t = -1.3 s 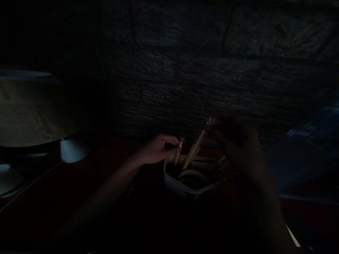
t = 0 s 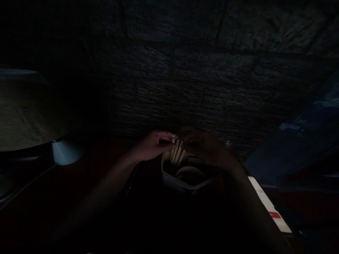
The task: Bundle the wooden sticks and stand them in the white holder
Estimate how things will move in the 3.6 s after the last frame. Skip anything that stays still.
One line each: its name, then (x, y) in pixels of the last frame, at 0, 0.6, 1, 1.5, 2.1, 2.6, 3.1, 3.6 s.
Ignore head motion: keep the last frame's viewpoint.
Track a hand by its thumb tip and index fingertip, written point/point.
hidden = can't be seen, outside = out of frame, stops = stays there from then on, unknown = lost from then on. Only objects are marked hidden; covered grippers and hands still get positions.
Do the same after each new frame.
right hand: (183, 146)/(178, 134) (181, 146)/(176, 140) (182, 141)/(180, 140) (180, 143)/(177, 140) (180, 143)/(178, 140) (181, 142)/(180, 139) (185, 138)/(184, 135) (185, 140)/(182, 135)

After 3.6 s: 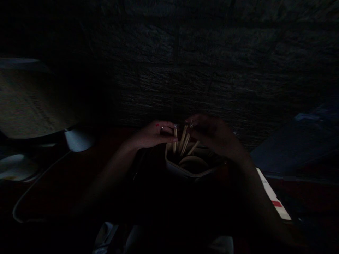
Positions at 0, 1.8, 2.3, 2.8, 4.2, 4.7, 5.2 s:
left hand: (177, 142)/(180, 133) (188, 159)/(187, 150) (176, 139)/(178, 136) (175, 142)/(176, 141) stops
right hand: (188, 131)/(185, 125) (218, 193)/(215, 169) (181, 132)/(179, 130) (186, 131)/(182, 130) (187, 126)/(181, 125) (187, 129)/(181, 129) (185, 132)/(178, 123)

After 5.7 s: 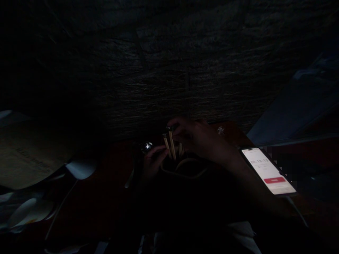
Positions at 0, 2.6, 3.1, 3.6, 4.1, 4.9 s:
left hand: (167, 150)/(167, 148) (161, 144)/(164, 141) (165, 142)/(167, 140) (151, 141)/(153, 138) (165, 151)/(163, 142) (170, 148)/(173, 145)

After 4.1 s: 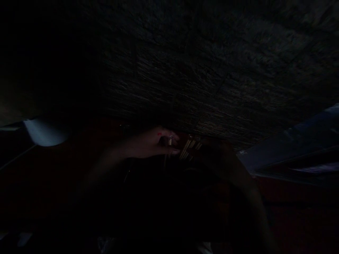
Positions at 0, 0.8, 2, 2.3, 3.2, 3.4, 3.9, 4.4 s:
left hand: (177, 153)/(178, 142) (182, 151)/(184, 148) (184, 151)/(179, 152) (184, 150)/(183, 152) (182, 152)/(182, 151) (183, 152)/(183, 152) (176, 149)/(177, 148) (179, 147)/(180, 146)
right hand: (191, 150)/(187, 142) (192, 149)/(185, 146) (191, 153)/(188, 142) (192, 153)/(192, 151) (187, 150)/(184, 149) (186, 150)/(182, 146) (185, 150)/(181, 145) (190, 151)/(182, 145)

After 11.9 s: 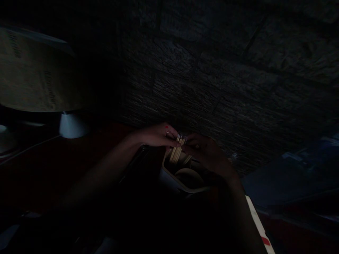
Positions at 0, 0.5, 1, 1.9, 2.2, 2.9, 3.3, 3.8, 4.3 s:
left hand: (181, 147)/(179, 149) (182, 149)/(179, 149) (182, 148)/(180, 149) (182, 148)/(180, 150) (182, 148)/(179, 150) (180, 145)/(181, 147) (181, 145)/(184, 146) (180, 146)/(180, 143) (177, 142)/(179, 139)
right hand: (183, 147)/(183, 142) (191, 150)/(189, 144) (195, 146)/(193, 142) (190, 147)/(186, 148) (187, 147)/(184, 148) (188, 147)/(180, 146) (187, 147)/(179, 145) (184, 151)/(181, 149) (182, 147)/(178, 148)

